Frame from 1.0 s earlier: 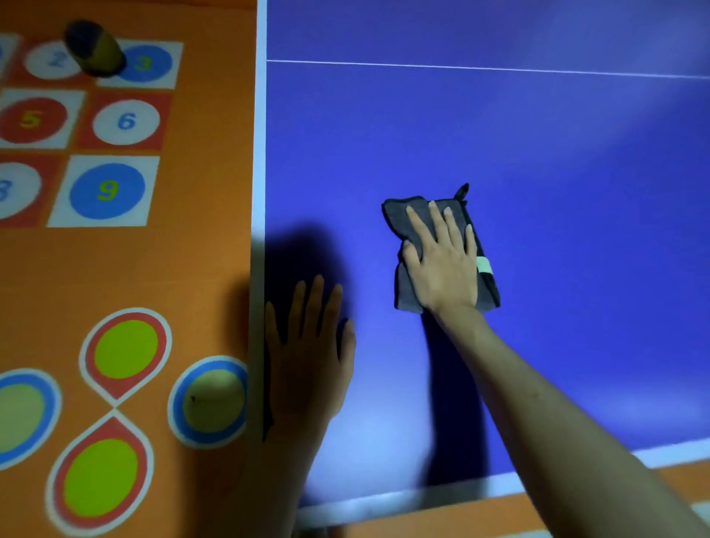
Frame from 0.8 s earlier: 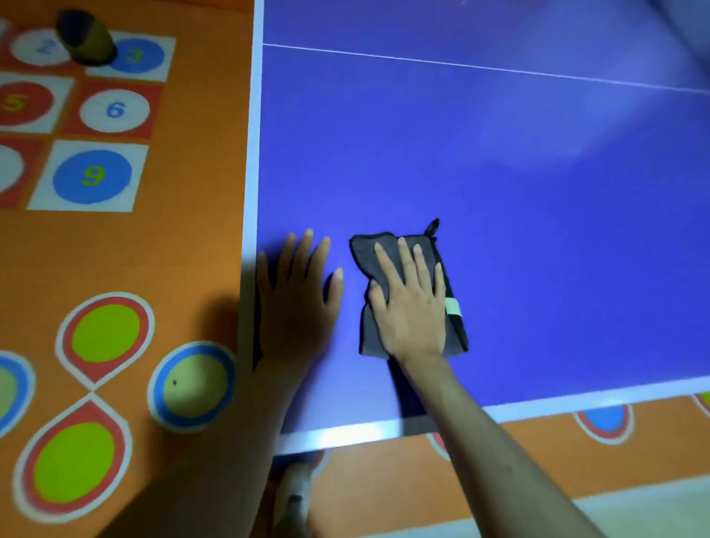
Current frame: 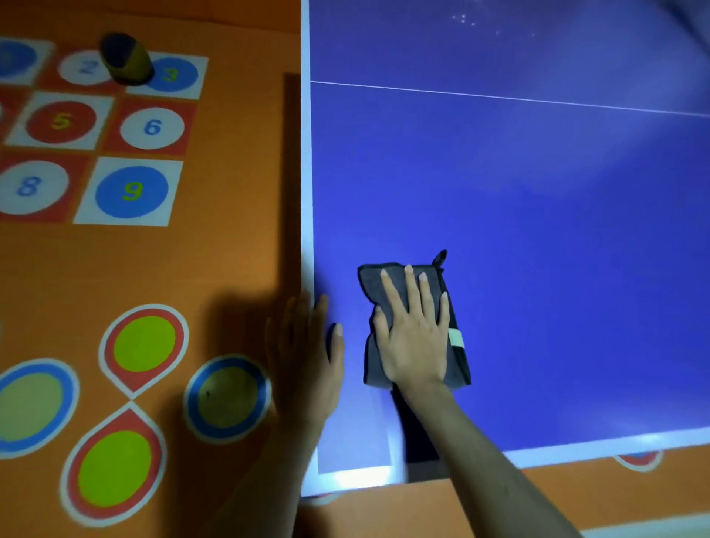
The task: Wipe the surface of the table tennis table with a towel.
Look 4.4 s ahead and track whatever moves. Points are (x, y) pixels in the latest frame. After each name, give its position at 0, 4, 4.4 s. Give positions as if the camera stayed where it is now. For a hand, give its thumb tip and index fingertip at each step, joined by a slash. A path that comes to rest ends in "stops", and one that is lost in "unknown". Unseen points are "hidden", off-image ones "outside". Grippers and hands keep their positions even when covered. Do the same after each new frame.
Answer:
dark gray towel: (415, 325) (332, 130) (333, 99)
left hand: (330, 326)/(314, 298) (293, 177)/(289, 161) (297, 172)/(294, 163)
right hand: (383, 310)/(391, 273) (304, 121)/(312, 98) (307, 90)/(312, 71)

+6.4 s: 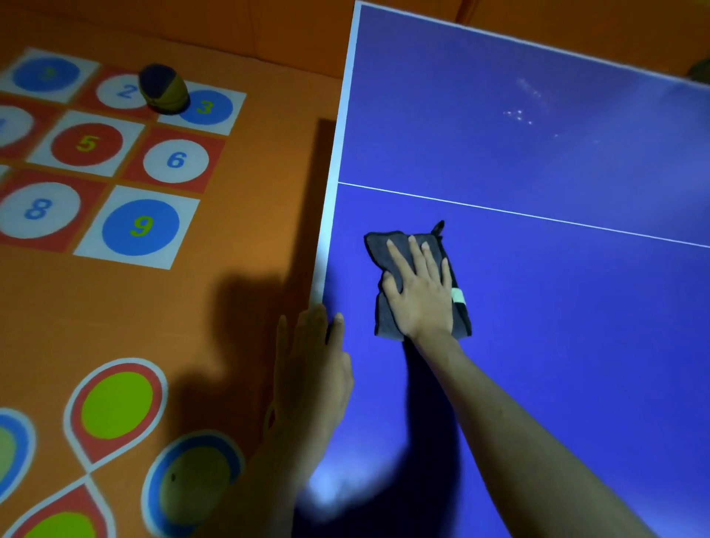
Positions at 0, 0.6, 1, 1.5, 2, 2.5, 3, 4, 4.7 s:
dark gray towel: (418, 284) (454, 422) (453, 273) (458, 238) (501, 419) (499, 303) (494, 237) (540, 303) (547, 293)
left hand: (332, 354)/(329, 327) (370, 321)/(365, 305) (380, 324)/(376, 300) (380, 316)/(375, 299) (417, 321)/(408, 297) (443, 318)/(432, 292) (448, 314)/(433, 288) (485, 314)/(469, 291) (499, 314)/(478, 286)
right hand: (391, 276)/(395, 244) (423, 402)/(435, 358) (429, 260)/(437, 231) (433, 229)/(437, 202) (471, 402)/(478, 361) (474, 289)/(481, 258) (472, 227)/(475, 202) (515, 289)/(520, 259) (522, 284)/(522, 252)

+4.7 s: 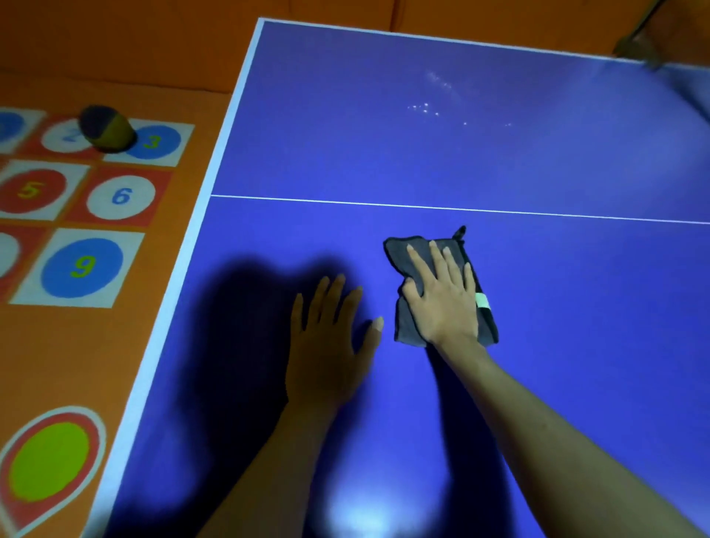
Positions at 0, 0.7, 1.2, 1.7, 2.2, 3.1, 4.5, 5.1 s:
dark gray towel: (442, 289) (481, 346) (468, 232) (525, 375) (540, 363) (535, 291) (554, 243) (610, 375)
left hand: (372, 320)/(354, 291) (410, 325)/(400, 297) (409, 324)/(397, 293) (439, 328)/(415, 297) (464, 317)/(448, 290) (479, 315)/(469, 289) (508, 321)/(488, 293) (509, 321)/(493, 288)
right hand: (412, 283)/(414, 248) (451, 331)/(458, 293) (441, 225)/(443, 197) (495, 365)/(494, 326) (514, 351)/(513, 312) (511, 282)/(508, 250) (530, 233)/(532, 207) (579, 364)/(576, 324)

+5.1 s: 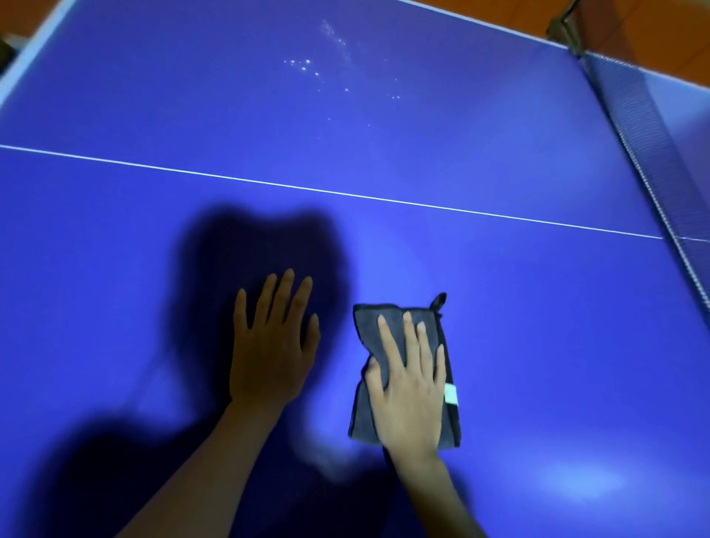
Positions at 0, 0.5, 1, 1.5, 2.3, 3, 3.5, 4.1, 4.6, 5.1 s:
dark gray towel: (404, 375) (416, 255) (389, 250) (213, 220) outside (332, 319) (360, 376) outside outside (130, 483)
left hand: (308, 316)/(299, 280) (307, 318)/(299, 283) (297, 314)/(299, 284) (16, 307)/(39, 274) outside (93, 376)/(111, 326) (78, 412)/(101, 361) outside outside outside
right hand: (378, 363)/(387, 321) (391, 243)/(400, 214) (364, 237)/(370, 207) (185, 205)/(197, 171) outside (309, 300)/(328, 269) (338, 353)/(357, 319) outside outside (93, 467)/(130, 412)

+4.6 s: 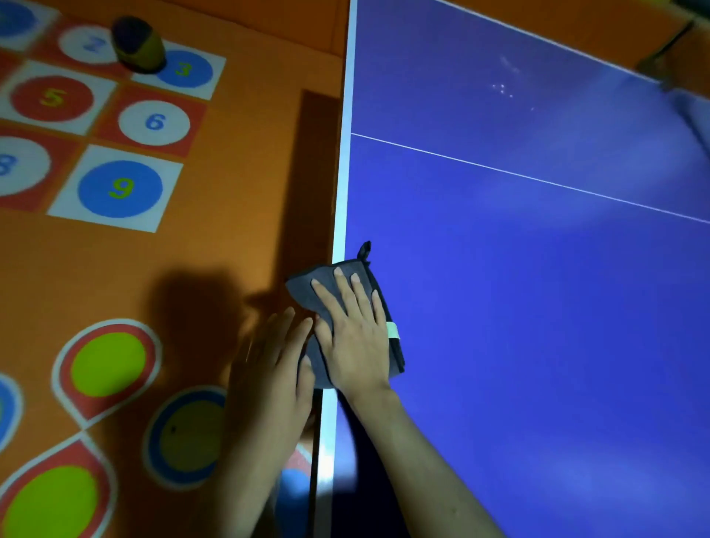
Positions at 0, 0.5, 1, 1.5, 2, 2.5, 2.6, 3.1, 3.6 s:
dark gray towel: (348, 324) (520, 346) (676, 395) (627, 404) (425, 418) (417, 471) (466, 467) (701, 482) outside
left hand: (306, 359)/(306, 320) (456, 395)/(450, 366) (559, 424)/(550, 392) (514, 436)/(509, 397) (317, 510)/(320, 467) (356, 531)/(357, 480) (391, 532)/(392, 479) outside/(571, 498) outside/(604, 527)
right hand: (323, 316)/(322, 282) (505, 333)/(503, 308) (659, 377)/(664, 355) (610, 388)/(612, 358) (399, 408)/(404, 364) (393, 465)/(388, 416) (445, 458)/(441, 412) (684, 469)/(680, 434) outside/(709, 489)

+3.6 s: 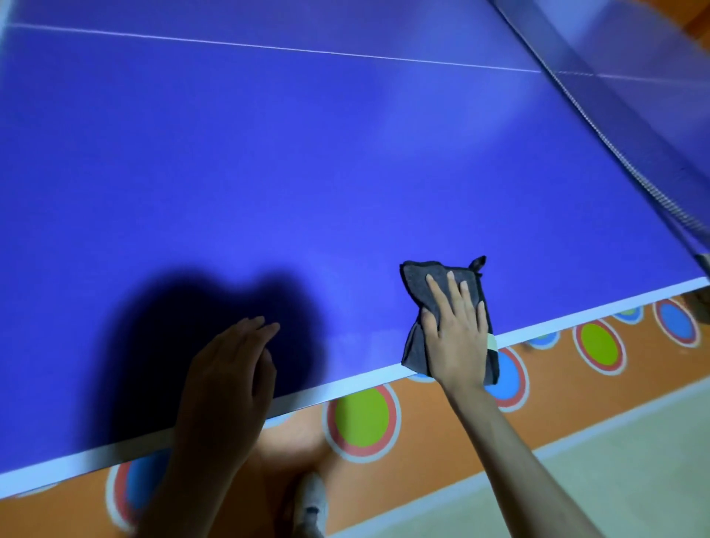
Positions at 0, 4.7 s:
dark gray towel: (449, 321) outside
left hand: (262, 355)/(271, 327) outside
right hand: (431, 310)/(434, 279) outside

